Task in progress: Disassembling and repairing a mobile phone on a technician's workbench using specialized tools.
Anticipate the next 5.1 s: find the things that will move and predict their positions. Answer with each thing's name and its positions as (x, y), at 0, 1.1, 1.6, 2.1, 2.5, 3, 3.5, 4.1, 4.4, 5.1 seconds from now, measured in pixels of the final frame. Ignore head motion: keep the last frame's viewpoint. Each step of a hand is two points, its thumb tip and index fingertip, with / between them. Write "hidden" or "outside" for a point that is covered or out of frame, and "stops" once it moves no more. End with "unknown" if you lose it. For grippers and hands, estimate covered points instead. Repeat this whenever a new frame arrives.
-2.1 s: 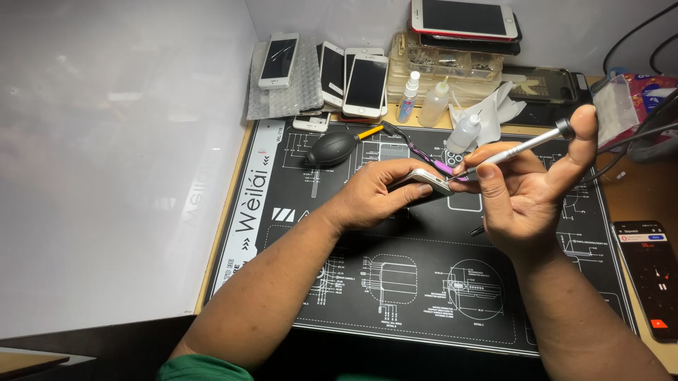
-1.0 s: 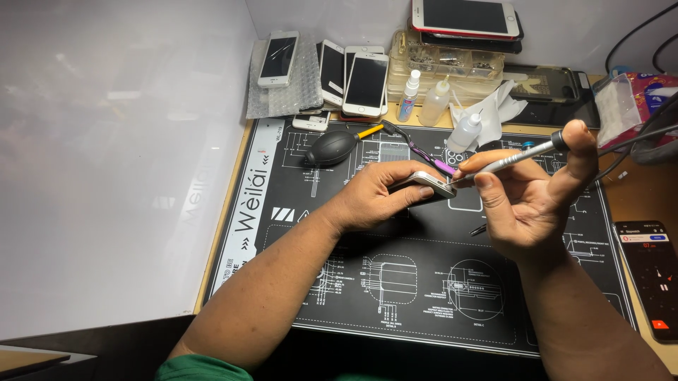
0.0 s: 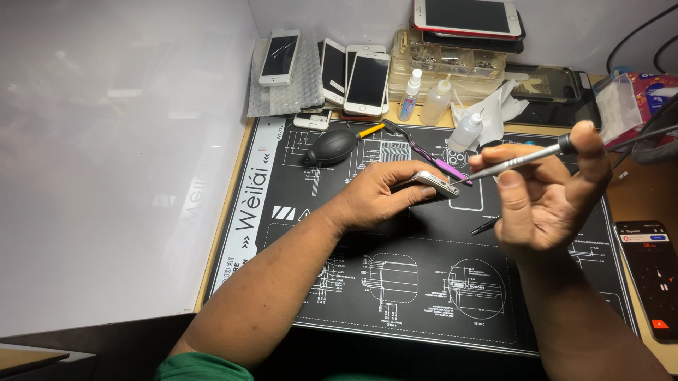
silver precision screwdriver with black cap: (515, 162) (516, 158) (516, 157) (512, 159) (517, 156) (522, 157) (462, 191) (443, 195) (484, 175) (479, 167)
left hand: (434, 192)/(448, 183) (435, 189)/(451, 184) (435, 188)/(452, 185) (432, 184)/(448, 177) (434, 184)/(452, 176) (417, 179)/(417, 173) (411, 185)/(417, 171) (412, 195)/(419, 176) (406, 196)/(408, 183) (404, 196)/(403, 182)
right hand: (508, 174)/(583, 129) (496, 177)/(591, 123) (489, 177)/(592, 125) (482, 174)/(592, 130) (481, 175)/(597, 128) (506, 169)/(581, 102) (435, 191)/(432, 187) (435, 204)/(435, 195) (479, 183)/(475, 173) (475, 181)/(472, 177)

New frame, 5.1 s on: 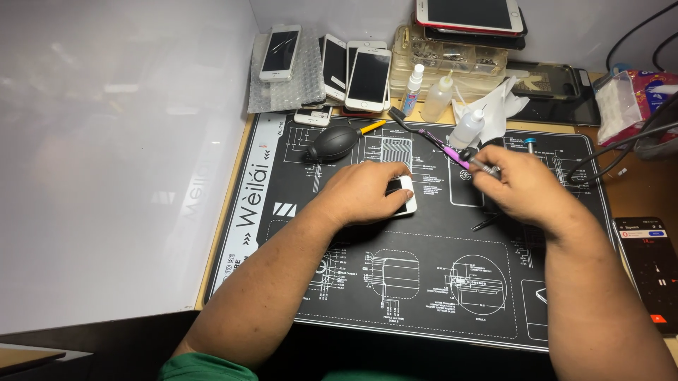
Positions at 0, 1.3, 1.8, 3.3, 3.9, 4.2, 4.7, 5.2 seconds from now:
silver precision screwdriver with black cap: (481, 164) (433, 157) (556, 137) (513, 167) (523, 162) (521, 166) (524, 165) (522, 148)
left hand: (407, 193)/(406, 179) (406, 206)/(397, 197) (434, 200)/(439, 190) (443, 204)/(448, 195) (449, 205)/(454, 201) (449, 204)/(455, 201) (448, 204)/(457, 201) (438, 200)/(442, 192)
right hand: (477, 178)/(474, 174) (430, 163)/(425, 156) (538, 141)/(546, 122) (470, 181)/(582, 139) (503, 177)/(592, 126) (505, 181)/(590, 133) (506, 183)/(591, 132) (507, 161)/(594, 110)

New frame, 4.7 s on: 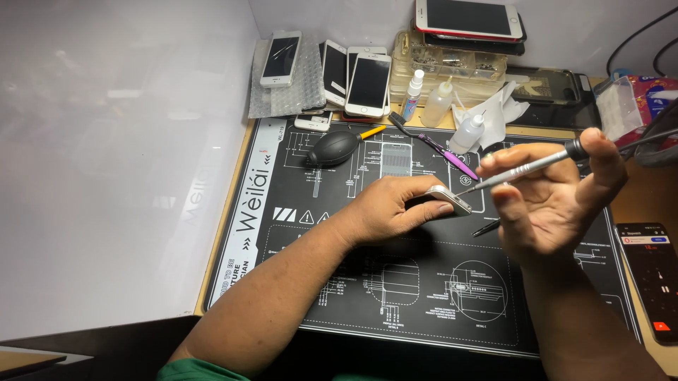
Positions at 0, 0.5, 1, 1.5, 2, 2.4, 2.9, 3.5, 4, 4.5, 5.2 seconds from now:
silver precision screwdriver with black cap: (521, 170) (520, 154) (517, 150) (512, 149) (509, 148) (529, 145) (477, 191) (453, 202) (447, 209) (421, 177) (433, 188)
left hand: (447, 209)/(456, 205) (437, 205)/(441, 197) (430, 206)/(439, 196) (429, 207)/(432, 202) (427, 210)/(425, 210) (426, 210)/(430, 209) (418, 208)/(420, 206) (415, 217)/(417, 212) (409, 224)/(407, 219) (373, 123)/(369, 121) (377, 134)/(372, 129)
right hand: (503, 188)/(587, 138) (506, 167)/(591, 116) (498, 161)/(586, 112) (494, 170)/(574, 110) (490, 164)/(563, 110) (508, 161)/(593, 107) (445, 192)/(438, 184) (449, 209)/(445, 198) (439, 214)/(439, 208) (418, 179)/(425, 173) (429, 191)/(412, 179)

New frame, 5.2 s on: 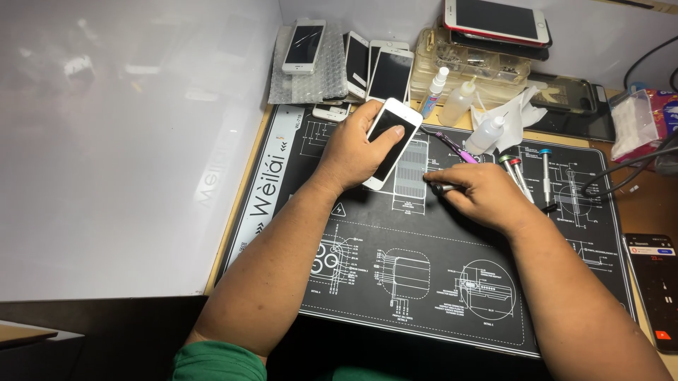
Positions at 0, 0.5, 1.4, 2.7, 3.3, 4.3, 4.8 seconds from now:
silver precision screwdriver with black cap: (447, 187) (443, 185) (445, 180) (484, 182) (492, 184) stops
flat metal pry tool: hidden hidden hidden hidden (516, 175) (506, 164) (523, 146)
left hand: (400, 129)/(395, 123) (403, 137)/(400, 129) (404, 141)/(403, 133) (410, 246)/(415, 235) (416, 237)/(417, 230) (416, 141)/(429, 132) (388, 110)/(419, 106)
right hand: (443, 189)/(427, 176) (441, 189)/(422, 173) (445, 184)/(427, 166) (474, 190)/(475, 179) (515, 180)/(524, 179) (497, 166)/(495, 162) (510, 148)/(515, 150)

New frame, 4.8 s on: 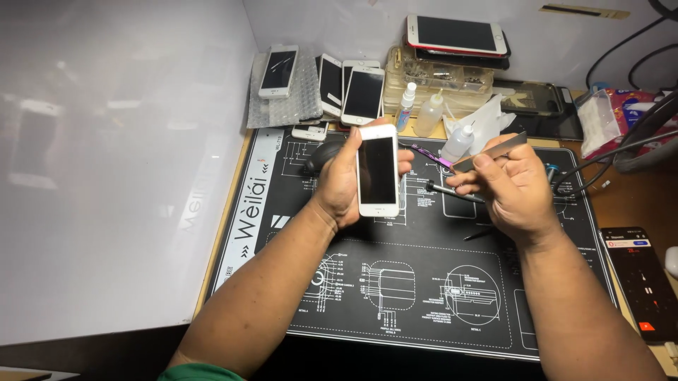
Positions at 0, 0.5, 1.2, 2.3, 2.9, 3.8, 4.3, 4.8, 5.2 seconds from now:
flat metal pry tool: (490, 152) (477, 150) (461, 170) (452, 185) (458, 176) (476, 188) (468, 192) stops
left hand: (359, 128)/(389, 122) (389, 147)/(424, 171) (405, 164)/(425, 207) (402, 166)/(418, 209) (406, 164)/(421, 207) (425, 186)/(430, 177) (408, 193)/(412, 181) (409, 193)/(408, 189) (409, 195)/(408, 190)
right hand: (479, 156)/(484, 157) (466, 163)/(466, 163) (444, 182)/(447, 175) (433, 184)/(437, 184) (443, 183)/(447, 181) (446, 193)/(453, 192) (442, 192)/(454, 193) (434, 194)/(446, 194) (437, 193)/(446, 193)

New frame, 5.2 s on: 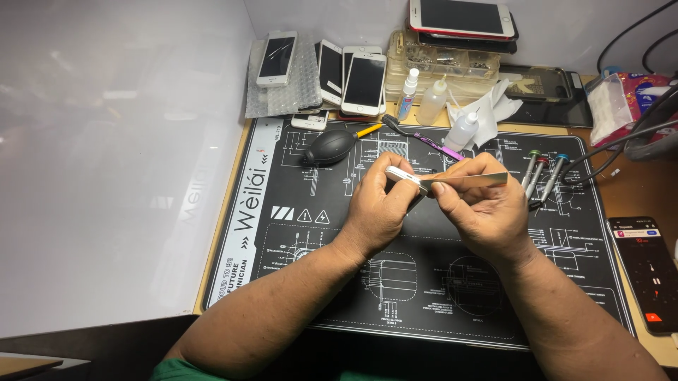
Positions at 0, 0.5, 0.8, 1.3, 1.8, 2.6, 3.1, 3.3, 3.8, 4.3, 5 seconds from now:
flat metal pry tool: (466, 181) (459, 181) (453, 183) (444, 203) (448, 203) (447, 197) (433, 202) (423, 206) (429, 207) (419, 210) (425, 209)
left hand: (409, 186)/(408, 180) (408, 193)/(407, 181) (404, 194)/(404, 181) (395, 183)/(390, 171) (399, 187)/(394, 177) (395, 189)/(394, 178) (386, 178)/(383, 165) (379, 172)/(373, 164) (385, 177)/(378, 170) (372, 168)/(366, 160) (377, 170)/(376, 161)
right hand: (438, 184)/(447, 183) (432, 187)/(442, 186) (421, 190)/(433, 190) (408, 200)/(425, 205) (413, 197)/(431, 208) (413, 198)/(429, 203) (404, 192)/(417, 203) (401, 192)/(410, 206) (406, 201)/(416, 207) (398, 199)/(407, 206) (403, 212)/(419, 211)

